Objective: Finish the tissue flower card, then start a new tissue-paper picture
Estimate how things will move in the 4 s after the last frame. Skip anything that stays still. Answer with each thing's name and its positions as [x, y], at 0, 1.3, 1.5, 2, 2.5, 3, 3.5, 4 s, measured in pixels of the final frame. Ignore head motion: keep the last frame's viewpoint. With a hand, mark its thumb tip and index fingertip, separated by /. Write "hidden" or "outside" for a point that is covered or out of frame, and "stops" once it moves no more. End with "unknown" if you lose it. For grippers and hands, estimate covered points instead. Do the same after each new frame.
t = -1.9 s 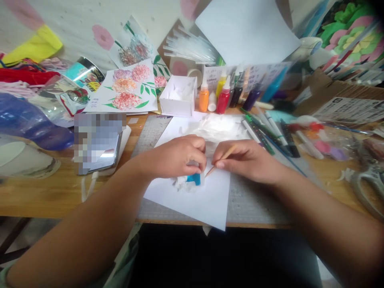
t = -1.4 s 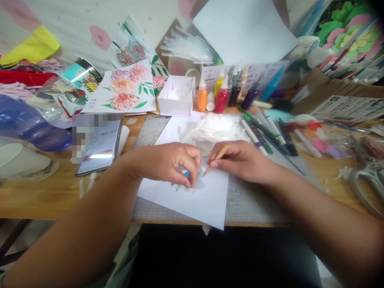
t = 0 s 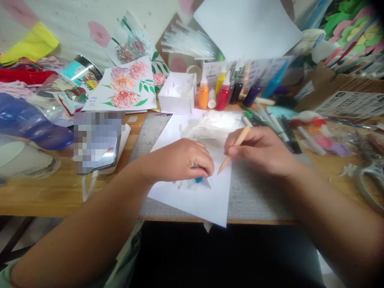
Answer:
wooden stick tool: [234, 150] [222, 151] [237, 144] [240, 137] [249, 125] [244, 129] [264, 115] [228, 159]
small white tissue piece: [208, 180] [195, 165] [196, 164] hidden hidden hidden hidden hidden
thin white tissue strip: hidden hidden hidden [221, 142] [222, 145] [222, 152] [225, 159] [213, 163]
left hand: [208, 173]/[211, 184] [194, 176]/[204, 170] [203, 179]/[203, 167] [207, 166]/[205, 162] [209, 154]/[211, 147] [202, 146]/[202, 151] [207, 165]/[209, 169] [203, 179]/[205, 185]
right hand: [225, 151]/[231, 157] [216, 159]/[222, 160] [230, 145]/[239, 149] [234, 142]/[240, 147] [244, 124]/[247, 133] [239, 127]/[244, 135] [255, 116]/[255, 122] [219, 171]/[218, 169]

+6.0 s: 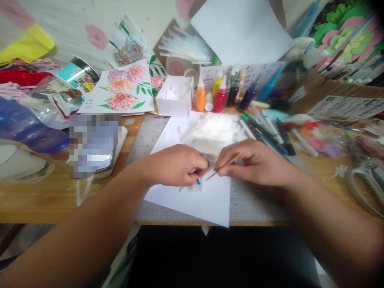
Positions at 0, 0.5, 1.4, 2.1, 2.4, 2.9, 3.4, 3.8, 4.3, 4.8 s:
wooden stick tool: [223, 166] [221, 167] [220, 168] [220, 168] [220, 167] [230, 156] [223, 162] [224, 158] [221, 161] [233, 163]
left hand: [191, 176]/[193, 180] [191, 175]/[195, 179] [192, 176]/[196, 180] [191, 176]/[195, 180] [190, 176]/[196, 179] [201, 175]/[199, 178] [201, 172]/[197, 173] [206, 182]/[203, 171] [204, 170]/[201, 172] [200, 168]/[200, 167]
right hand: [218, 176]/[215, 175] [215, 176]/[213, 177] [214, 176]/[212, 175] [215, 175]/[212, 175] [215, 173]/[212, 172] [223, 164]/[227, 166] [216, 171]/[215, 171] [217, 167]/[215, 167] [216, 169]/[216, 171] [228, 172]/[233, 176]

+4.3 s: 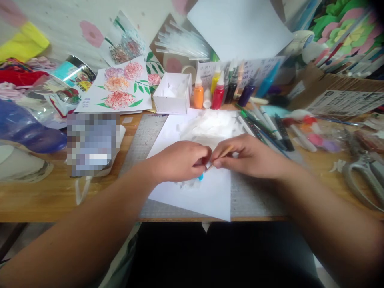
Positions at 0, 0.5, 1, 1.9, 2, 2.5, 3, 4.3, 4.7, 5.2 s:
wooden stick tool: [219, 158] [231, 159] [238, 177] [242, 174] [246, 175] [238, 183] [232, 169] [247, 169] [234, 171] [226, 171]
thin white tissue strip: [209, 165] [215, 167] [216, 164] [216, 164] [216, 163] [212, 169] [209, 178] [220, 166] [216, 166] [214, 166]
left hand: [202, 167]/[200, 169] [198, 166]/[199, 164] [197, 165]/[197, 164] [197, 163]/[198, 163] [197, 163]/[199, 163] [198, 175]/[209, 173] [197, 188]/[199, 197] [200, 170]/[202, 175] [202, 171]/[200, 174] [200, 170]/[199, 174]
right hand: [214, 166]/[214, 167] [226, 168]/[231, 172] [230, 181]/[225, 178] [232, 175]/[226, 173] [234, 175]/[227, 174] [227, 185]/[218, 180] [228, 169]/[227, 176] [241, 166]/[245, 177] [226, 170]/[229, 179] [222, 170]/[223, 178]

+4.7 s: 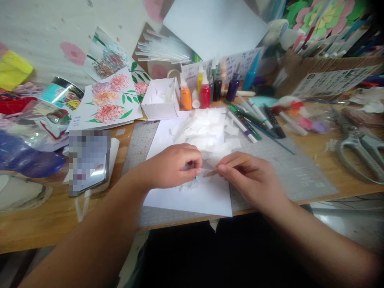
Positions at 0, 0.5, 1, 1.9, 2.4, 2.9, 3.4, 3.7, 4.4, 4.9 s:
wooden stick tool: [227, 166] [220, 168] [219, 166] [244, 165] [248, 154] [254, 155] [263, 145] [240, 170] [240, 177] [221, 176]
thin white tissue strip: [210, 165] [208, 164] [207, 164] [217, 160] [215, 154] [220, 160] [217, 160] [206, 176] [205, 174] [205, 171]
left hand: [197, 171]/[196, 174] [196, 171]/[195, 174] [194, 170]/[199, 171] [198, 166]/[200, 168] [200, 158]/[202, 157] [210, 158]/[216, 156] [203, 167]/[202, 167] [195, 180]/[192, 182] stops
right hand: [219, 167]/[223, 175] [216, 168]/[218, 175] [212, 169]/[211, 173] [238, 165]/[235, 170] [238, 154]/[231, 159] [252, 155]/[249, 156] [257, 142]/[249, 146] [236, 171]/[232, 172] [234, 178]/[228, 176] [216, 178]/[212, 180]

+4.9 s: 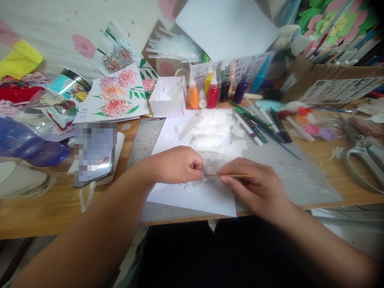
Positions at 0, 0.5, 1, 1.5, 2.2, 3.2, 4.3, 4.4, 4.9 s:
wooden stick tool: [228, 176] [226, 170] [247, 178] [247, 171] [244, 171] [236, 172] [240, 166] [250, 163] [259, 153]
thin white tissue strip: [211, 170] [211, 166] [221, 170] [219, 166] [217, 168] [216, 168] [221, 164] [225, 162] [229, 151]
left hand: [201, 176]/[196, 181] [199, 173]/[196, 171] [209, 177]/[205, 168] [205, 161]/[204, 162] [202, 168]/[204, 169] [199, 174]/[201, 177] [203, 175]/[204, 178] [205, 176]/[203, 177] [205, 167]/[204, 171]
right hand: [223, 177]/[219, 179] [218, 171]/[215, 174] [242, 180]/[248, 190] [238, 173]/[231, 176] [235, 172]/[230, 174] [231, 173]/[229, 178] [236, 167]/[235, 172] [248, 163]/[248, 169] [255, 152]/[253, 157]

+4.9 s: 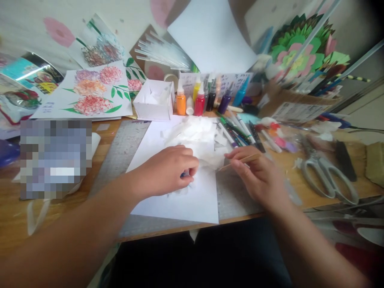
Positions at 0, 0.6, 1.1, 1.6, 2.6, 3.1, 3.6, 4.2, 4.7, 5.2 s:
wooden stick tool: [238, 162] [235, 180] [230, 179] [209, 186] [212, 188] [234, 158] [231, 148] [212, 165] [206, 176] [201, 180]
white paper sheet with blue and tissue design: [182, 178] [182, 178] [182, 178] [182, 178] [177, 175] [177, 171] [173, 179] [174, 185] [178, 182] [178, 181]
thin white tissue strip: [212, 160] [205, 173] [198, 178] [197, 175] [197, 176] [199, 165] [197, 165] [188, 179] [189, 176] [187, 175]
left hand: [188, 175]/[187, 180] [189, 177]/[189, 178] [186, 175]/[189, 177] [188, 178]/[189, 178] [184, 211]/[190, 187] [186, 221]/[193, 192] [162, 192]/[165, 171] [179, 183]/[179, 187] [182, 185]/[184, 190] [177, 187]/[181, 188]
right hand: [235, 162]/[233, 167] [225, 180]/[214, 179] [230, 179]/[227, 183] [202, 187]/[198, 190] [207, 189]/[201, 192] [227, 158]/[225, 159] [225, 147]/[220, 152] [205, 165]/[205, 172] [201, 175]/[202, 185] [196, 180]/[196, 189]

